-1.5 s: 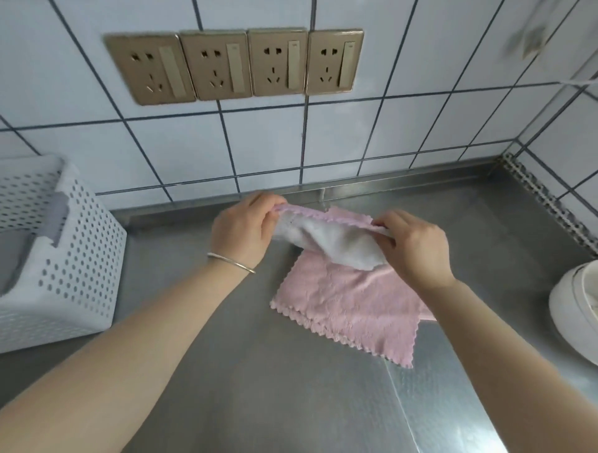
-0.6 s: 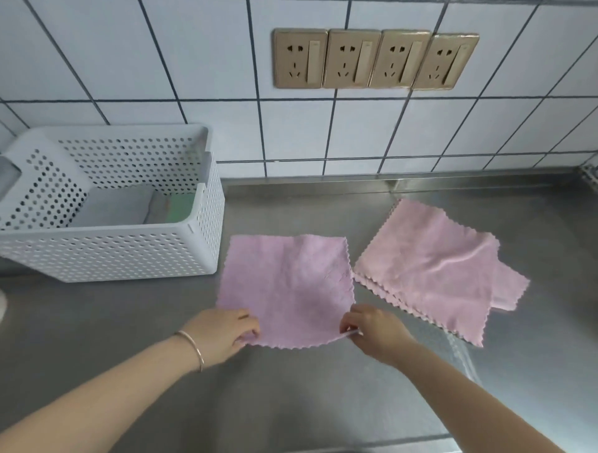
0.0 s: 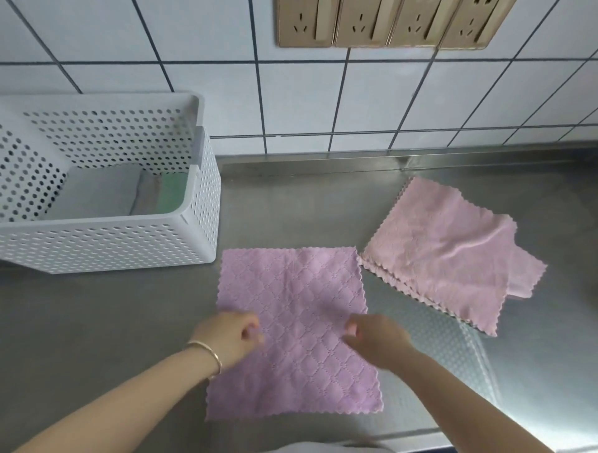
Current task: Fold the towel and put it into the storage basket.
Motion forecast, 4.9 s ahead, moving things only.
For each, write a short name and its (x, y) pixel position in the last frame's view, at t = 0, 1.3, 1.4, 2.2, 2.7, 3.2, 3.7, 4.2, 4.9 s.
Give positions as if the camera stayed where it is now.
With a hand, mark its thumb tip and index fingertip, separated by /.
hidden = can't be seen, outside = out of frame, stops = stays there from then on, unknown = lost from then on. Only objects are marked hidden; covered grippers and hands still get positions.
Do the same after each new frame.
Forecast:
purple and gray towel: (293, 327) (293, 327) (293, 327) (291, 324) (299, 358) (302, 337) (301, 334) (305, 334) (307, 327)
left hand: (266, 333)/(259, 328) (299, 343)/(295, 314) (294, 354)/(289, 315) (253, 403)/(277, 385) (237, 393)/(217, 401) (233, 307)/(231, 316) (238, 296)/(231, 300) (276, 325)/(265, 306) (315, 322)/(304, 303)
right hand: (339, 330)/(342, 321) (305, 332)/(306, 311) (309, 344)/(316, 309) (338, 400)/(323, 378) (371, 388)/(387, 395) (366, 311)/(372, 325) (367, 306)/(372, 321) (371, 322)/(382, 328) (360, 343)/(366, 339)

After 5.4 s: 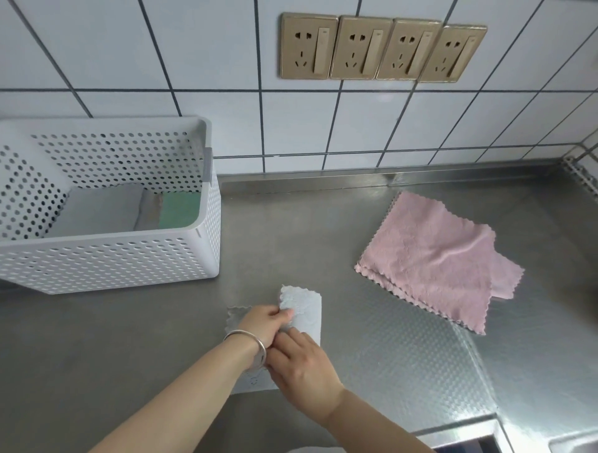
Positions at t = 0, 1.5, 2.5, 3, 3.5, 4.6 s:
purple and gray towel: (297, 318) (262, 344) (265, 342) (286, 351) (275, 256) (111, 216)
left hand: (294, 309)/(287, 326) (228, 328)/(226, 336) (234, 347)/(213, 340) (248, 344)/(243, 348) (232, 258)/(220, 259) (54, 211)/(65, 204)
right hand: (269, 354)/(269, 357) (287, 381)/(274, 332) (301, 340)/(309, 321) (309, 346)/(311, 352) (305, 254)/(310, 265) (129, 208)/(130, 208)

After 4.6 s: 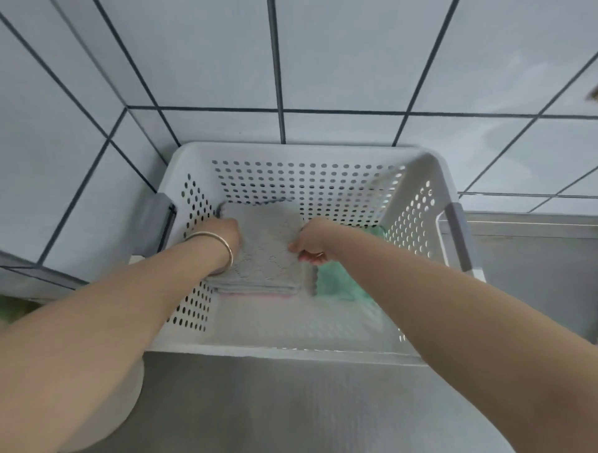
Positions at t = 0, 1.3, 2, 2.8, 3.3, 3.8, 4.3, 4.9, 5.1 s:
left hand: (219, 248)/(224, 235) outside outside outside (565, 439)/(565, 435) outside (409, 402)/(400, 400) (420, 388)/(405, 384) outside
right hand: (293, 249)/(299, 252) outside outside outside outside outside outside/(597, 440) outside outside

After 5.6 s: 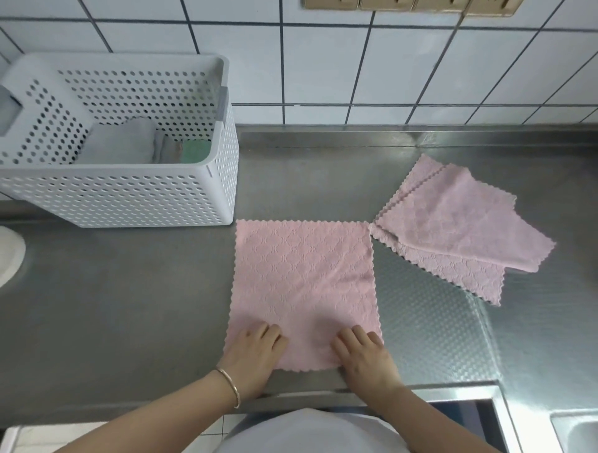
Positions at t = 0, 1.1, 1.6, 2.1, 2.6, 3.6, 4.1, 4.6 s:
pink and green towel: (304, 291) (314, 287) (315, 284) (316, 283) (297, 276) (278, 283) stops
left hand: (252, 382)/(271, 362) (249, 258)/(245, 261) (251, 248)/(240, 255) (315, 295)/(309, 273) (336, 263)/(321, 253) (254, 267)/(240, 252) (278, 290)/(270, 262) (252, 274)/(236, 275)
right hand: (352, 370)/(342, 353) (375, 268)/(378, 277) (377, 263)/(382, 277) (373, 291)/(388, 286) (353, 293)/(351, 288) (294, 323)/(290, 282) (285, 289)/(291, 268) (309, 280)/(315, 267)

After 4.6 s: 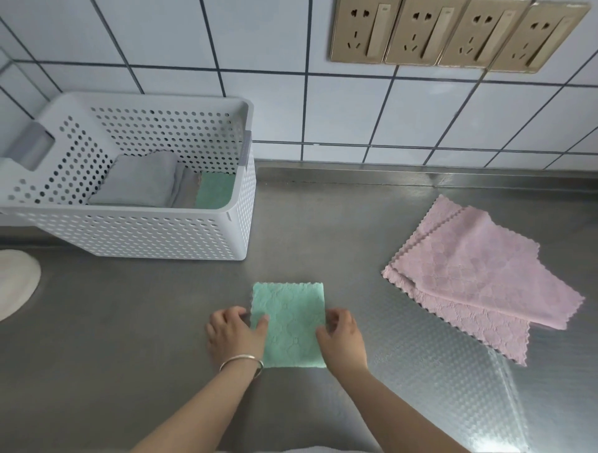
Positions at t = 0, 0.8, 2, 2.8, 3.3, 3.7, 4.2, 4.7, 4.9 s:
pink and green towel: (290, 324) (237, 220) (211, 197) (213, 189) stops
pink and green towel: (483, 268) (483, 268) (483, 268) (483, 268) (470, 271) (501, 263) (482, 206) (368, 170) (353, 228)
left hand: (262, 315)/(246, 315) (189, 212)/(179, 214) (201, 183)/(208, 181) (383, 275)/(386, 267) (409, 282)/(422, 284) (483, 265)/(475, 268) (507, 118)/(500, 120) (303, 96)/(302, 97) (279, 234)/(278, 235)
right hand: (322, 325)/(327, 310) (278, 229)/(278, 233) (229, 179)/(235, 177) (400, 297)/(396, 287) (466, 315)/(454, 311) (484, 280)/(480, 276) outside (505, 128)/(492, 127) (440, 256)/(433, 255)

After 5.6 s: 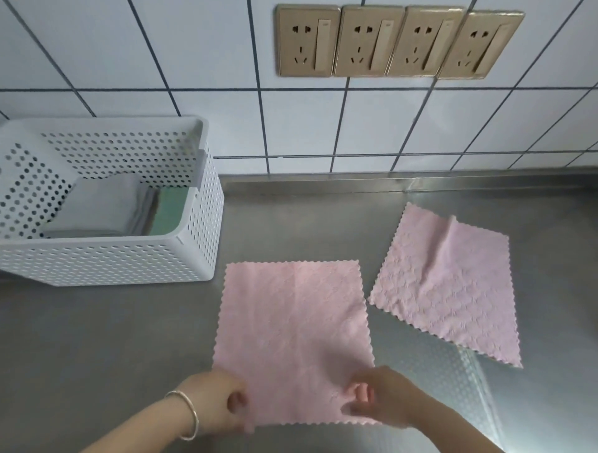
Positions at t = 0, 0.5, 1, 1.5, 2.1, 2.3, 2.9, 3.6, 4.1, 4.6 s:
pink and green towel: (294, 341) (294, 342) (293, 338) (293, 339) (287, 365) (290, 350) (289, 345) (290, 342) (273, 344) (252, 342)
left hand: (252, 418)/(247, 402) (218, 299)/(221, 306) (262, 364)/(262, 356) (234, 417)/(249, 397) (222, 378)/(222, 380) (225, 333)/(230, 330) (224, 320)/(219, 320) (290, 366)/(287, 331) (307, 333)/(291, 314) (239, 317)/(239, 338)
right hand: (337, 411)/(340, 395) (365, 304)/(368, 311) (331, 383)/(330, 369) (366, 405)/(352, 397) (373, 363)/(366, 360) (362, 326)/(358, 332) (357, 312)/(358, 319) (355, 335)/(369, 328) (345, 338)/(341, 330) (282, 384)/(274, 331)

